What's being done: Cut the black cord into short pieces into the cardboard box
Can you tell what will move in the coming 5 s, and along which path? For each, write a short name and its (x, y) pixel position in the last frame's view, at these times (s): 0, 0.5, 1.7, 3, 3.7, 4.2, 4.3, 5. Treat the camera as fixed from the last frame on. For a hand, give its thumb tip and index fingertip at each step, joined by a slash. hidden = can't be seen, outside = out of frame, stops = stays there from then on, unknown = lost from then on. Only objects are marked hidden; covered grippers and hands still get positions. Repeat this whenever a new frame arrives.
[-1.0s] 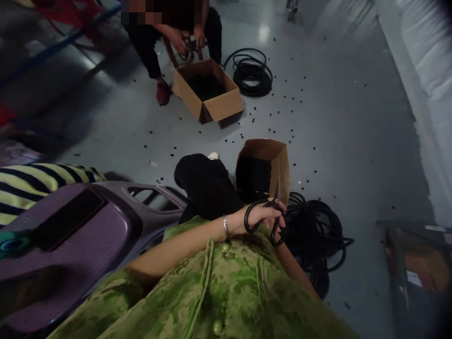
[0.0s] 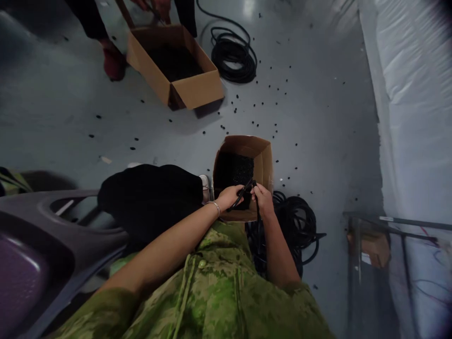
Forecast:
long black cord: (256, 200) (255, 198) (255, 197) (249, 192) (248, 190) (247, 190) (247, 190) (253, 205)
left hand: (242, 200)/(247, 194) (245, 200)/(247, 192) (242, 199)/(241, 198) (241, 199)/(239, 196) (240, 197)/(238, 197) (240, 198)/(238, 198) (240, 198)/(238, 198) (242, 200)/(239, 194)
right hand: (255, 187)/(250, 186) (252, 187)/(250, 194) (250, 189)/(252, 196) (247, 187)/(249, 194) (247, 186)/(248, 193) (246, 190)/(246, 190) stops

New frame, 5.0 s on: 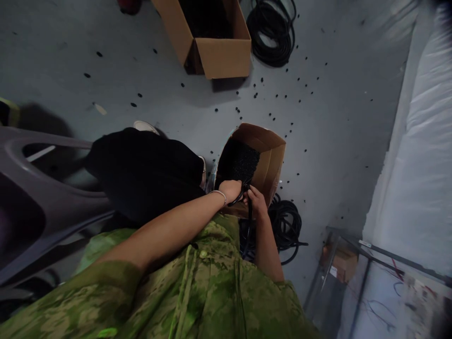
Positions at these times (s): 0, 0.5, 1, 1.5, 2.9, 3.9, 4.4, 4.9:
long black cord: (250, 202) (257, 201) (257, 201) (259, 203) (251, 187) (240, 193) (249, 200) (259, 197)
right hand: (246, 189)/(244, 186) (256, 186)/(253, 185) (253, 188)/(251, 193) (253, 189)/(252, 195) (252, 186)/(249, 190) (237, 186)/(233, 187) (248, 180)/(244, 185) (254, 180)/(252, 185)

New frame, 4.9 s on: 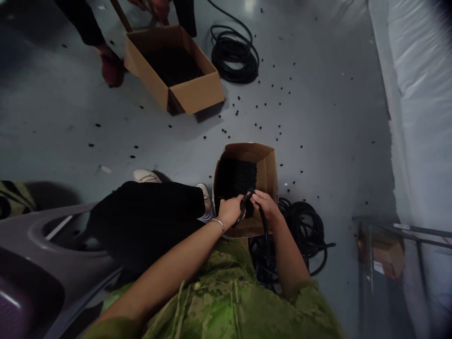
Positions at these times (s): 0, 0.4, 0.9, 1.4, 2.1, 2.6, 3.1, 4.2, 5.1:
long black cord: (261, 210) (262, 213) (263, 212) (250, 202) (246, 202) (247, 203) (247, 201) stops
left hand: (243, 208)/(243, 200) (244, 210)/(244, 204) (244, 211)/(243, 207) (241, 211)/(239, 209) (239, 213)/(237, 213) (240, 212)/(239, 210) (240, 211)/(239, 211) (240, 211)/(240, 210) (244, 210)/(243, 216)
right hand: (251, 195)/(251, 199) (249, 200)/(254, 207) (250, 203)/(250, 206) (247, 202)/(248, 205) (244, 204)/(249, 209) (246, 205)/(250, 209) (245, 202)/(246, 207) (245, 202)/(248, 200) (247, 200)/(246, 195)

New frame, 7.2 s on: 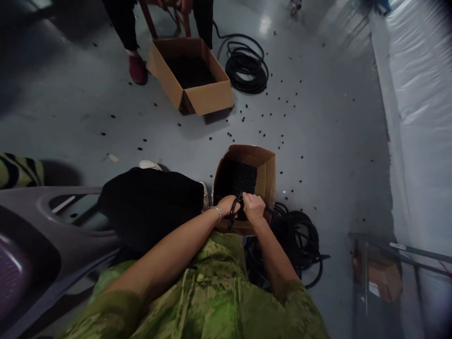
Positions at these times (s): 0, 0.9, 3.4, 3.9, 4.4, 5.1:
black-handled scissors: (234, 207) (238, 200) (237, 192) (252, 198) (248, 200) (243, 202)
long black cord: (242, 197) (246, 191) (214, 160) (235, 172) (240, 185) (237, 187)
left hand: (241, 207)/(239, 213) (241, 201)/(238, 201) (216, 164)/(220, 162) (233, 171)/(236, 176) (243, 183)/(242, 186) (237, 185)/(238, 190)
right hand: (244, 196)/(243, 193) (244, 194)/(245, 192) (236, 190)/(236, 192) (247, 196)/(246, 189) unknown

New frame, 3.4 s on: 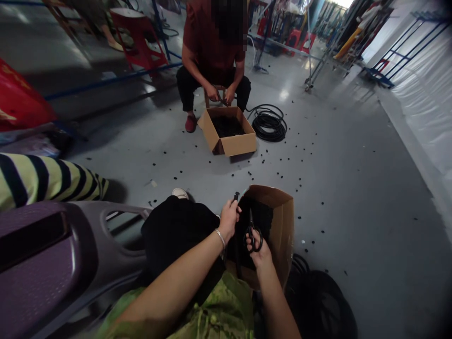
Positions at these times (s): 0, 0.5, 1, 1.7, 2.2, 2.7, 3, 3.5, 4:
black-handled scissors: (252, 233) (268, 242) (263, 243) (257, 245) (260, 245) (279, 254) (292, 260) (248, 256) (239, 217)
long black cord: (236, 197) (253, 211) (257, 225) (253, 226) (256, 230) (256, 231) (244, 240) (224, 188) (211, 197)
left hand: (237, 201)/(240, 200) (252, 209)/(254, 215) (260, 224)/(259, 227) (253, 224)/(253, 230) (259, 227)/(256, 233) (258, 228)/(255, 234) (251, 214)/(252, 222) (221, 194)/(226, 193) (210, 199)/(216, 196)
right hand: (251, 230)/(251, 232) (263, 239)/(262, 231) unknown

